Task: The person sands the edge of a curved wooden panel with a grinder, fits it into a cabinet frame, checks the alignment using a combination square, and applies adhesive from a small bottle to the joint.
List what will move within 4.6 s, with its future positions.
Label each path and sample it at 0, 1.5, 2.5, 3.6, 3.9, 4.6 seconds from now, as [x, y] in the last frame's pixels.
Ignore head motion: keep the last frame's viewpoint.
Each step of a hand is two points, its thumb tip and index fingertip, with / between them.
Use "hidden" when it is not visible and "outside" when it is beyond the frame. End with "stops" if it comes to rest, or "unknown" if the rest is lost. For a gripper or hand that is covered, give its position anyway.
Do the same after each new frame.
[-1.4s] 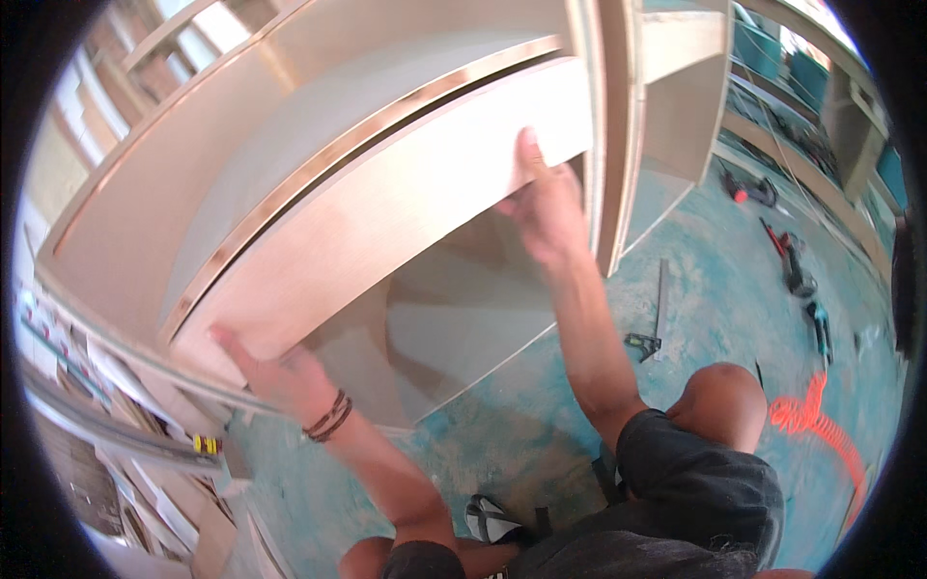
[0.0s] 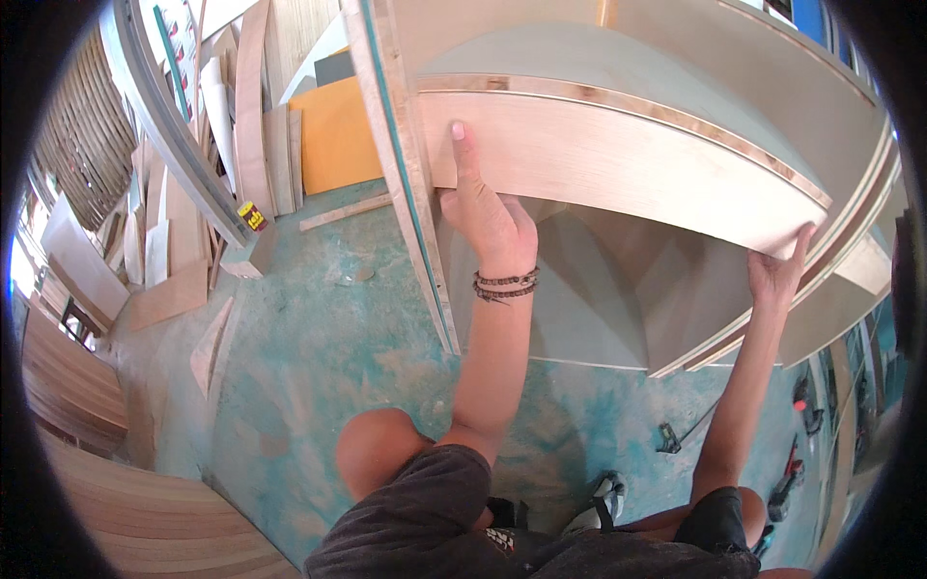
light plywood panel: [630, 162] [592, 136] [667, 156] [649, 146] stops
left hand: [463, 130]/[454, 122] [396, 117]/[389, 101] [543, 120]/[556, 98] unknown
right hand: [810, 225]/[788, 214] [778, 186]/[750, 187] [792, 192]/[761, 174] [792, 209]/[767, 179] [783, 220]/[757, 195] [785, 221]/[759, 196]

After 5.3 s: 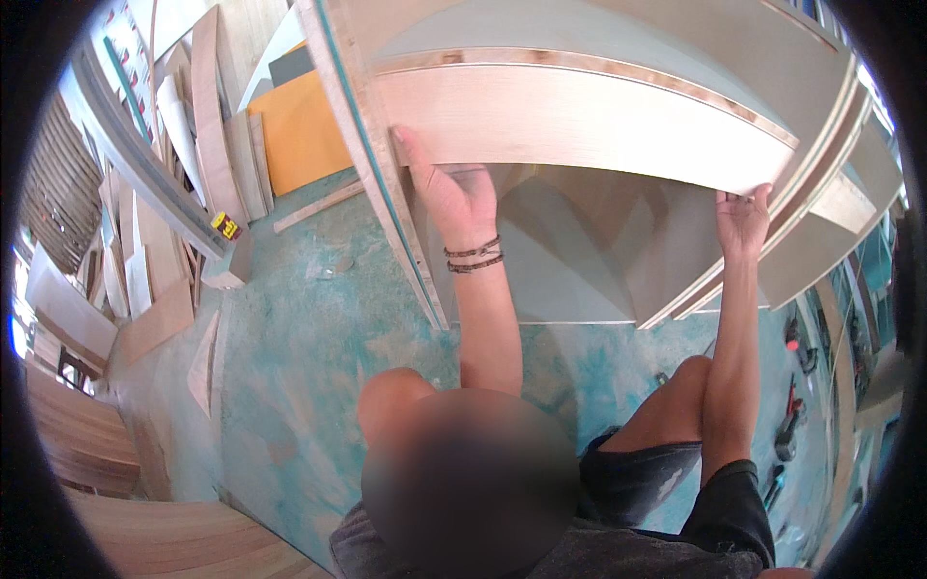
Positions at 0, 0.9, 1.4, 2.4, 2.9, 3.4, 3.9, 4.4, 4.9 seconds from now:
light plywood panel: [601, 119] [590, 103] [592, 105] [592, 109] [615, 111] [611, 124] [648, 118] [678, 127] [652, 114]
left hand: [393, 134]/[404, 104] [393, 133]/[411, 103] [402, 129]/[406, 105] [399, 127]/[406, 98] [530, 113]/[535, 99] [569, 127]/[559, 103] [741, 254]/[721, 202] [770, 135]/[747, 91] [756, 122]/[745, 95]
right hand: [770, 185]/[751, 164] [776, 175]/[758, 161] [775, 174]/[754, 160] [778, 174]/[756, 161] [784, 176]/[763, 162] [767, 179]/[741, 149] [773, 170]/[754, 140] [767, 166]/[750, 141] [767, 167]/[745, 141]

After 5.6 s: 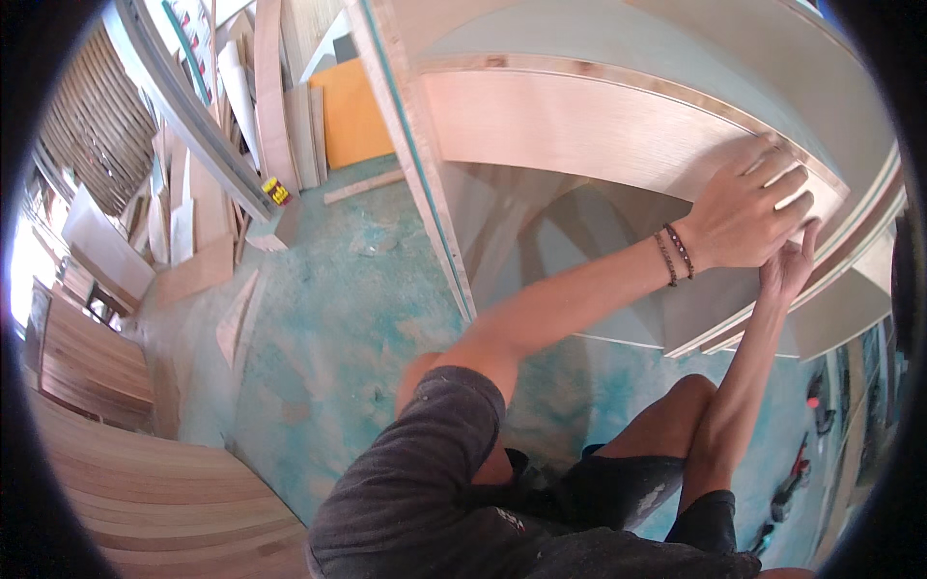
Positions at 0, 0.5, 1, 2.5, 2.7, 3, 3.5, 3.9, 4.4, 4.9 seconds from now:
light plywood panel: [645, 139] [633, 120] [647, 111] [620, 113] [617, 113] [624, 114] [659, 130] [635, 131] [629, 132] [623, 129]
left hand: [790, 234]/[803, 200] [722, 173]/[759, 126] [721, 163]/[752, 125] [716, 161]/[747, 126] [718, 163]/[749, 127] [717, 163]/[745, 123] [603, 146]/[649, 88] [509, 151]/[544, 78] [478, 170]/[371, 112] [460, 155]/[361, 100]
right hand: [814, 228]/[794, 198] [815, 212]/[804, 189] [817, 216]/[798, 188] [825, 256]/[829, 259] [793, 258]/[849, 251] [790, 225]/[853, 238] [785, 218]/[844, 238] [783, 220]/[841, 238] [786, 224]/[840, 237] [790, 232]/[841, 252]

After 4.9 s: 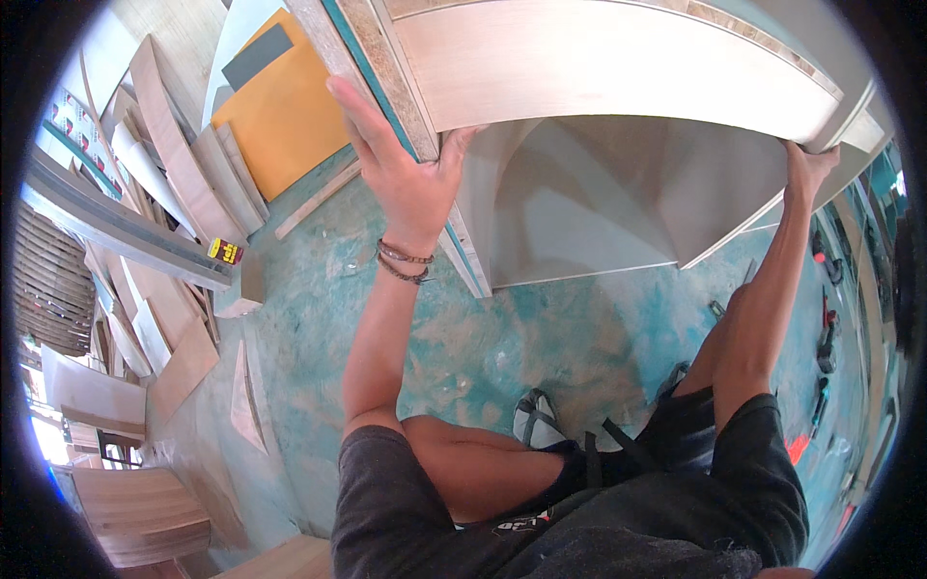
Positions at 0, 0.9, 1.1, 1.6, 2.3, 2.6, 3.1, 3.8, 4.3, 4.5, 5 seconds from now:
light plywood panel: [637, 61] [637, 65] [638, 65] [628, 65] [629, 60] [692, 65] [686, 66] [674, 69] [674, 73] [677, 67] [698, 66]
left hand: [475, 126]/[336, 85] [480, 127]/[347, 87] [474, 129]/[342, 91] [459, 129]/[329, 81] [668, 195]/[659, 143] [646, 70]/[629, 40] [687, 87]/[690, 60] [726, 113]/[734, 65] [726, 106]/[733, 63] [732, 104]/[736, 58] [736, 97]/[734, 47]
right hand: [784, 128]/[829, 138] [782, 130]/[831, 140] [781, 131]/[830, 139] [758, 119]/[821, 138] [770, 129]/[828, 144] [785, 149]/[826, 153] [787, 153]/[824, 107] [788, 151]/[826, 108] [793, 147]/[826, 106] [793, 146]/[826, 104] [799, 147]/[833, 99]

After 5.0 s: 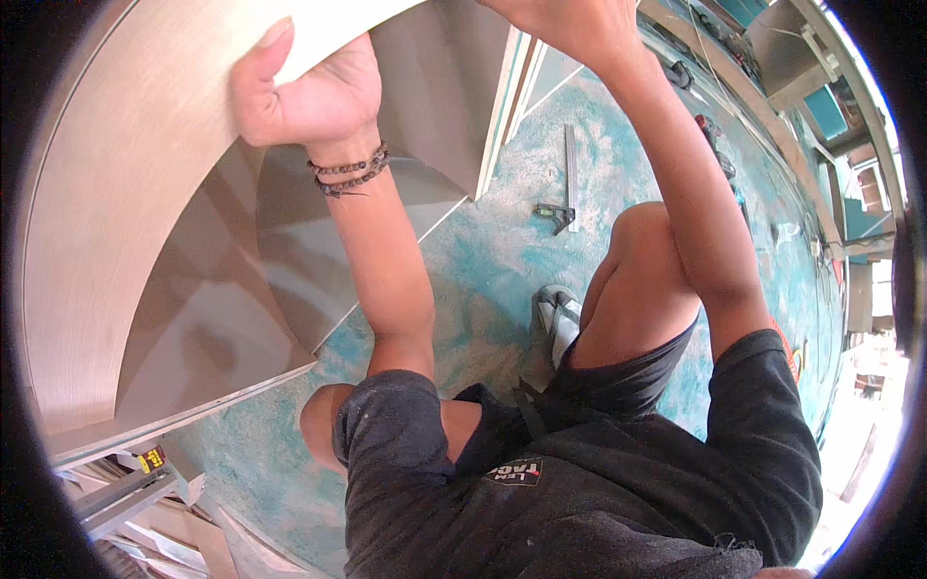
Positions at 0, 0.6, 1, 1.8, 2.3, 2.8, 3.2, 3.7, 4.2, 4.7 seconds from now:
light plywood panel: [167, 94] [164, 105] [166, 92] [188, 76] [205, 46] [200, 59] [207, 49] [211, 46] stops
left hand: [248, 50]/outside [279, 48]/outside [277, 40]/outside [324, 38]/outside [331, 36]/outside [340, 30]/outside [358, 19]/outside outside outside outside

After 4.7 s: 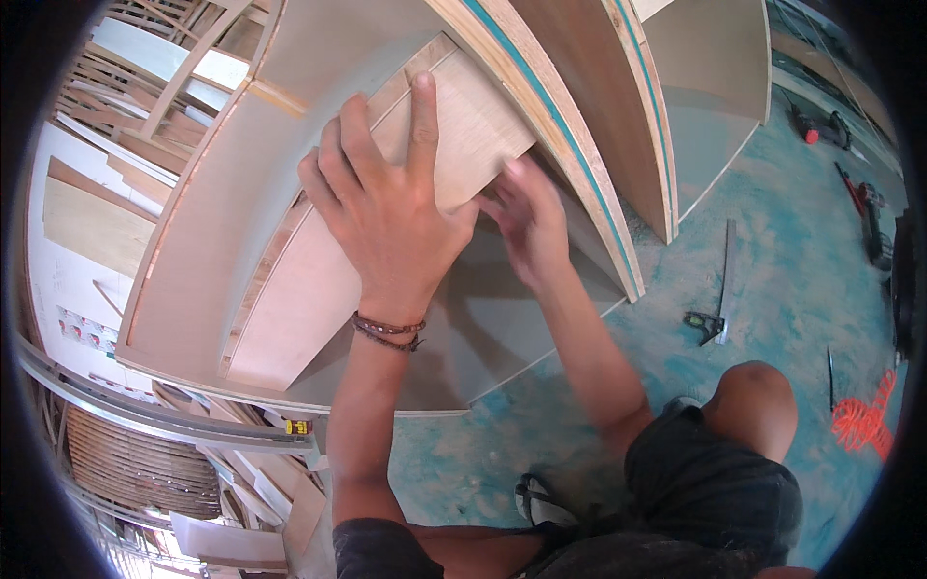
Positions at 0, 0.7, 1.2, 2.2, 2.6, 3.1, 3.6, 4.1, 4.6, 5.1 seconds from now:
light plywood panel: [362, 224] [344, 226] [347, 233] [379, 203] stops
combination square: [723, 292] [723, 292] [721, 301] [395, 209] [435, 97] [445, 92] [447, 89] [449, 84] stops
left hand: [447, 183]/[433, 78] [451, 178]/[442, 67] [463, 175]/[457, 72] [266, 253]/[292, 235] [363, 53]/[359, 80] [393, 44]/[374, 68] [398, 38]/[376, 65] [404, 36]/[382, 62] [406, 38]/[386, 62] [411, 40]/[385, 60]
right hand: [510, 165]/[493, 148] [724, 289]/[747, 287] [734, 292]/[741, 296] [492, 329]/[457, 269] [481, 269]/[462, 271] [499, 247]/[486, 251] [504, 246]/[491, 249] [500, 250]/[487, 253] stops

